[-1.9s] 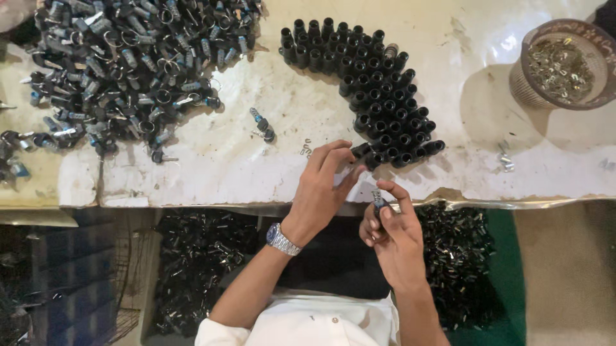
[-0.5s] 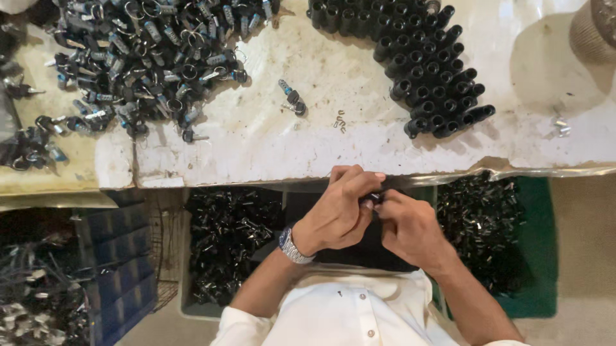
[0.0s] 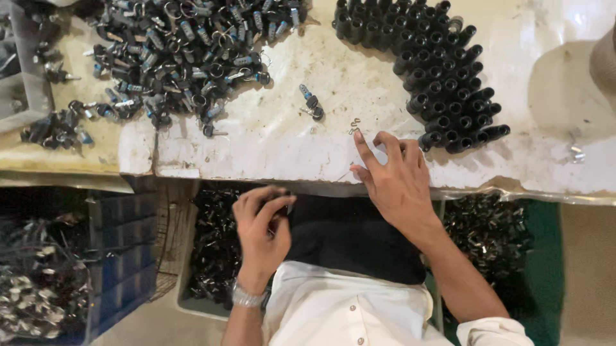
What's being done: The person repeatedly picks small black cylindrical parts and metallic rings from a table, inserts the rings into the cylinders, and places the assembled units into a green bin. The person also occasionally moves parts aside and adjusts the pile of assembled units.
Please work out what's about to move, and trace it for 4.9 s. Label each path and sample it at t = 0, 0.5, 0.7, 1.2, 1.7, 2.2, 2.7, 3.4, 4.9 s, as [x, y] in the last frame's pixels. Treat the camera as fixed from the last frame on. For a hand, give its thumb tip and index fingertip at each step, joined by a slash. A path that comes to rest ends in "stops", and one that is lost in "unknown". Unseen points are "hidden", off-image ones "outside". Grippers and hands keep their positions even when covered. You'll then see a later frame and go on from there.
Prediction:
lock core with black key: [311, 102] [340, 149] [381, 183] [393, 196] [431, 204] [436, 201] [393, 221] hidden hidden
black cylindrical housing: [426, 142] [426, 142] [426, 142] [426, 142] [426, 142] [410, 182] [380, 212] hidden hidden
left hand: [277, 217]/[289, 198] [336, 149]/[334, 132] [373, 198]/[371, 177] [382, 206]/[385, 196] [413, 216]/[420, 194] [416, 187]/[424, 164] [376, 210]/[394, 172] [253, 86]/[253, 65] [373, 210]/[372, 200]
right hand: [355, 170]/[358, 137] [411, 187]/[410, 177] [400, 196]/[400, 182] [400, 203]/[408, 198] [436, 202]/[428, 195] [445, 210]/[431, 187] [379, 217]/[379, 221] [388, 167]/[390, 166] [382, 212]/[388, 196]

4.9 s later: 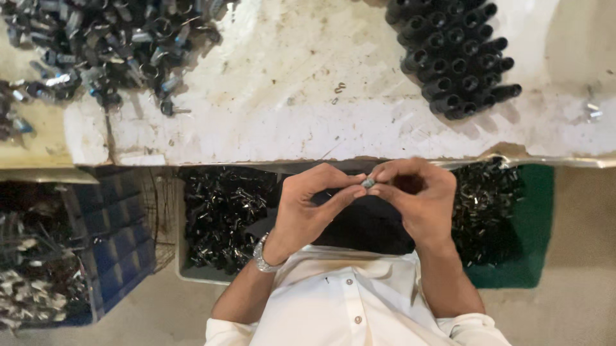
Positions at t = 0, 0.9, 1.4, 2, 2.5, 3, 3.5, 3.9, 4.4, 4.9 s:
lock core with black key: [368, 184] [414, 177] [376, 197] hidden hidden hidden hidden hidden hidden hidden
black cylindrical housing: hidden [387, 170] [371, 185] hidden hidden hidden hidden hidden hidden hidden
lock core with black key: hidden hidden hidden hidden [263, 112] [352, 161] [365, 169] [401, 181] [460, 172] [388, 176]
black cylindrical housing: hidden hidden hidden hidden hidden hidden hidden hidden [432, 102] [379, 174]
left hand: [361, 192]/[361, 180] [388, 172]/[388, 162] [352, 200]/[372, 174] [224, 24]/[211, 1] [267, 113]/[253, 99] [343, 153]/[355, 155] [358, 160]/[365, 162] [393, 179]/[384, 177] [436, 112]/[425, 94] [375, 178]/[402, 157]
right hand: [372, 188]/[379, 171] [428, 185]/[420, 172] [363, 191]/[357, 168] [359, 127]/[359, 100] [374, 139]/[369, 113] [395, 159]/[396, 150] [379, 169]/[387, 162] [406, 184]/[403, 171] [463, 186]/[460, 165] [392, 179]/[397, 173]

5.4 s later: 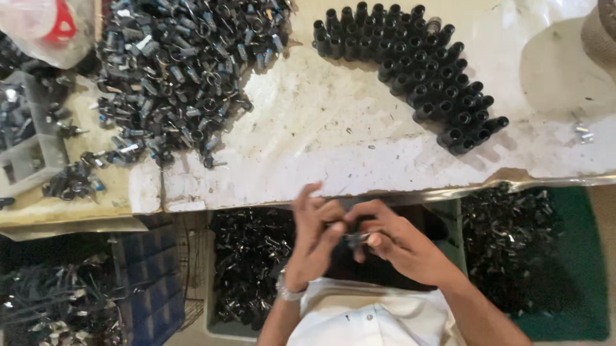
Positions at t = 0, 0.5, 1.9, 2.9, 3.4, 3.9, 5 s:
lock core with black key: hidden hidden [374, 218] [465, 211] [397, 209] [300, 262] hidden
black cylindrical housing: hidden hidden hidden [376, 64] [378, 202] [276, 247] hidden
left hand: [340, 225]/[330, 195] [251, 143]/[243, 132] [371, 214]/[381, 212] [382, 77]/[380, 55] [375, 208]/[370, 185] [279, 247]/[255, 217] [234, 165]/[232, 154]
right hand: [374, 233]/[362, 217] [356, 172]/[347, 146] [393, 208]/[398, 204] [469, 206]/[463, 198] [410, 215]/[410, 206] [358, 250]/[354, 229] outside

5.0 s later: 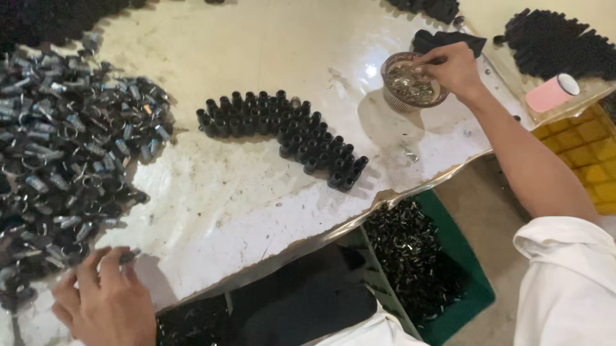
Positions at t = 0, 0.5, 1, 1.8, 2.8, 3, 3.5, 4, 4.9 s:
lock core with black key: [129, 256] [250, 264] [235, 272] [243, 264] [296, 256] [300, 253] [332, 239] [350, 235] [319, 259]
bunch of small metal clips: [418, 69] [341, 138] [257, 214] stops
left hand: [130, 268]/[125, 257] [256, 270]/[240, 260] [241, 278]/[224, 270] [248, 268]/[233, 261] [298, 265]/[288, 255] [293, 269]/[295, 256] [324, 250]/[330, 238] [323, 249]/[320, 231] [303, 264]/[301, 222]
right hand: [412, 62]/[409, 56] [292, 195]/[282, 190] [278, 207]/[273, 201] [289, 230]/[279, 223] [308, 253]/[310, 244] [311, 253]/[314, 246] [334, 246]/[340, 238] [356, 231]/[348, 229] [325, 262]/[321, 255]

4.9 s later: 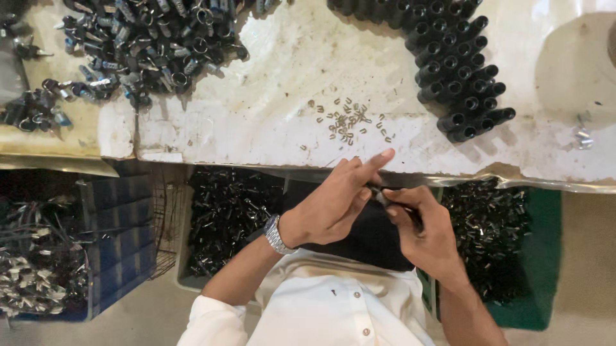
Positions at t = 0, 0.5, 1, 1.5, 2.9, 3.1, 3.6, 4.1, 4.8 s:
lock core with black key: [388, 199] [283, 224] hidden hidden hidden hidden hidden hidden hidden
black cylindrical housing: [372, 189] [262, 212] hidden hidden hidden hidden hidden hidden hidden
lock core with black key: hidden hidden hidden [281, 91] [390, 183] [403, 184] [434, 188] [434, 186] [396, 196]
black cylindrical housing: hidden hidden hidden hidden hidden hidden hidden outside [372, 186]
left hand: [370, 195]/[391, 153] [255, 211]/[262, 173] [248, 57]/[238, 45] [277, 98]/[274, 83] [369, 191]/[380, 180] [386, 197]/[399, 186] [366, 82]/[373, 71] outside [367, 194]/[363, 159]
right hand: [392, 205]/[392, 196] [357, 197]/[358, 174] [405, 157]/[417, 156] [418, 176]/[426, 170] [395, 193]/[404, 187] [407, 195]/[417, 190] [449, 183]/[442, 173] [447, 196]/[426, 163] [407, 202]/[401, 194]

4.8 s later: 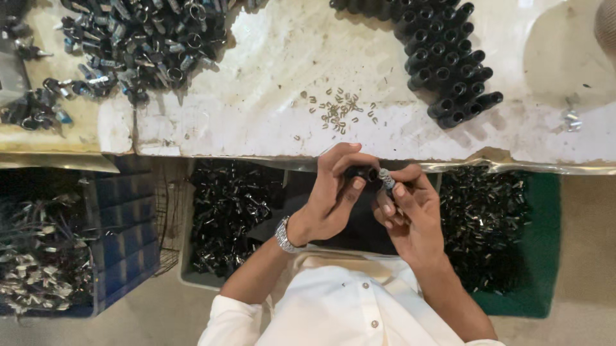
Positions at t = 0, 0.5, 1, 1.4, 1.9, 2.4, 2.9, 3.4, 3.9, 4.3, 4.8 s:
lock core with black key: [388, 184] [375, 185] [248, 200] hidden hidden hidden hidden hidden hidden hidden hidden
lock core with black key: hidden hidden hidden hidden hidden [305, 136] [333, 159] [353, 170] [407, 160] [404, 171] [368, 179]
black cylindrical housing: hidden hidden hidden hidden outside outside outside outside outside [309, 57] [342, 175]
left hand: [359, 182]/[353, 147] [356, 192]/[368, 166] [238, 190]/[240, 172] [211, 73]/[216, 56] [211, 59]/[201, 46] [304, 131]/[313, 131] [327, 152]/[337, 151] [344, 174]/[338, 167] outside [329, 60]/[306, 52] [342, 180]/[325, 164]
right hand: [399, 189]/[393, 182] [377, 179]/[382, 176] [368, 150]/[371, 124] [416, 172]/[417, 163] [389, 162]/[384, 149] [354, 167]/[360, 161] [352, 166]/[359, 162] [368, 175]/[365, 159] [420, 167]/[404, 142] [417, 180]/[403, 152] [379, 184]/[377, 178]

